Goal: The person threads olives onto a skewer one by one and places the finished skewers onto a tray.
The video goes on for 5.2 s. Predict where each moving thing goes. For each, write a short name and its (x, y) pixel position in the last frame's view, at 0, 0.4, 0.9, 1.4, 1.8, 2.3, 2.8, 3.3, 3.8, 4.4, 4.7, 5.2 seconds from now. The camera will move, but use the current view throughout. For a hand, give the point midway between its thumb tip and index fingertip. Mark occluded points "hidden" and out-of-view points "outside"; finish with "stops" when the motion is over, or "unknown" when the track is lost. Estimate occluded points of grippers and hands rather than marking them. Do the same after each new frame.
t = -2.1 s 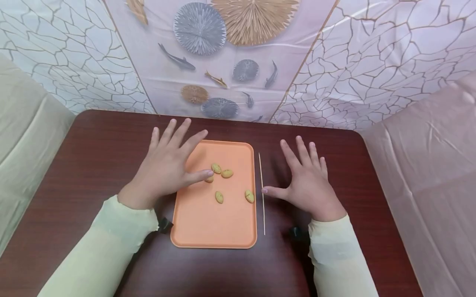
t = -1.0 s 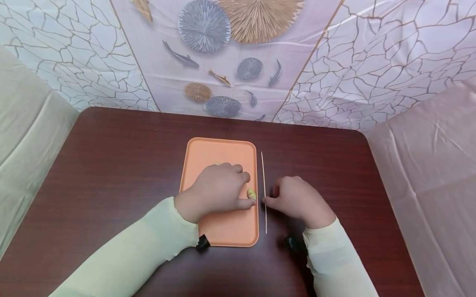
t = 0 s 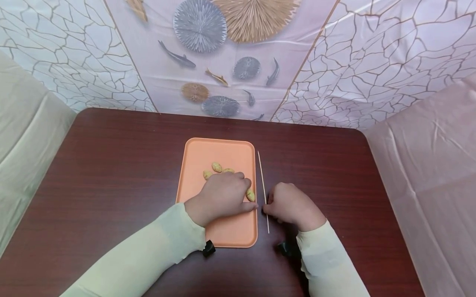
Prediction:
thin wooden skewer: (263, 191) (265, 193) (271, 191) (269, 168) (245, 164) (242, 165) (236, 171) stops
green olive: (251, 196) (251, 195) (249, 195) (245, 183) (225, 164) (206, 149) (201, 146) (199, 147) (200, 147) (203, 147) (205, 149) (207, 151)
left hand: (254, 200) (252, 198) (250, 199) (250, 184) (233, 165) (215, 149) (210, 146) (208, 147) (208, 146) (210, 147) (211, 149) (213, 151)
right hand: (276, 210) (277, 210) (284, 206) (284, 190) (269, 184) (265, 183) (261, 187) stops

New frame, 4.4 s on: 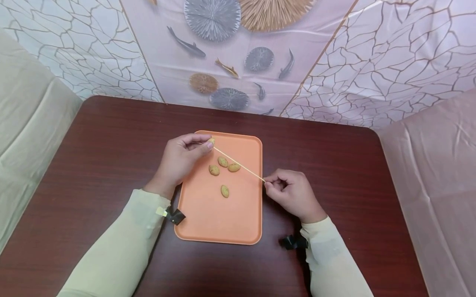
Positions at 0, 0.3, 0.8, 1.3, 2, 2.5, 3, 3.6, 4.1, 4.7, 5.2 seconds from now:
green olive: (210, 142) (212, 143) (214, 146) (219, 149) (224, 153) (228, 155) (234, 159) (239, 164) (243, 169) (247, 174) (250, 177)
left hand: (218, 141) (219, 143) (220, 146) (225, 149) (231, 153) (235, 155) (240, 159) (246, 163) (250, 169) (254, 175) (257, 178)
right hand: (269, 183) (270, 183) (267, 185) (264, 185) (263, 185) (263, 185) (263, 186) (262, 186) stops

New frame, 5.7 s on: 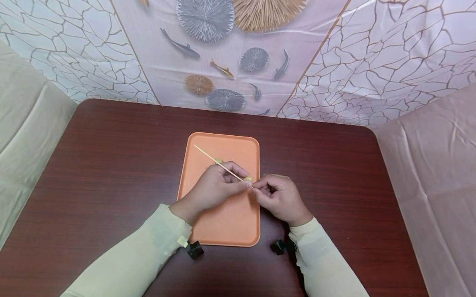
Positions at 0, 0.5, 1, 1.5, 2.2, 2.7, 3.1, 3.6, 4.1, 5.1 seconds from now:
thin wooden skewer: (231, 172) (229, 165) (233, 159) (244, 150) (238, 152) (239, 152) (237, 156) stops
green olive: (248, 180) (246, 176) (251, 174) (259, 167) (256, 164) (257, 165) (256, 167) stops
green olive: (222, 193) (222, 193) (222, 193) (222, 193) (225, 183) (216, 154) (208, 143) (201, 137) (197, 134) (198, 135)
left hand: (255, 181) (253, 175) (251, 172) (229, 186) (230, 183) (224, 155) (214, 142) (208, 137) (204, 133) (205, 134)
right hand: (257, 190) (256, 187) (257, 184) (264, 178) (263, 173) stops

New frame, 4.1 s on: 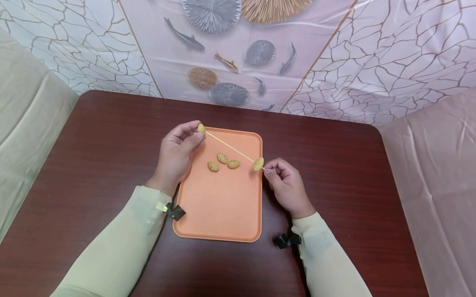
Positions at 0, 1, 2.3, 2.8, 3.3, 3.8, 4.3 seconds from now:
green olive: (201, 129) (201, 129) (205, 135) (210, 137) (215, 139) (221, 144) (225, 147)
left hand: (207, 128) (208, 129) (212, 136) (217, 139) (222, 141) (228, 143) (233, 147)

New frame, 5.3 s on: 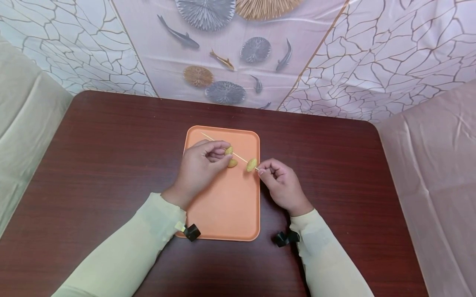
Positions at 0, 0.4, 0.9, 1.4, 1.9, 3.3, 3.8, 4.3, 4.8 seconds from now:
green olive: (229, 151) (232, 153) (234, 154) (237, 157) (238, 158) (241, 160) stops
left hand: (236, 152) (239, 155) (241, 156) (244, 158) (245, 160) (247, 163) (231, 164) (215, 165) (217, 166)

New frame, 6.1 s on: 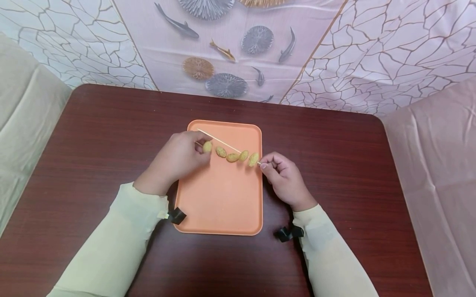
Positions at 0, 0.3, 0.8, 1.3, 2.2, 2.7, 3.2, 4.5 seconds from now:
green olive: (207, 147) (202, 140) (197, 128) (195, 125) (193, 125) (194, 126) (196, 126) (201, 129)
left hand: (214, 146) (210, 139) (204, 128) (204, 125) (203, 124) (203, 125) (204, 126) (207, 130)

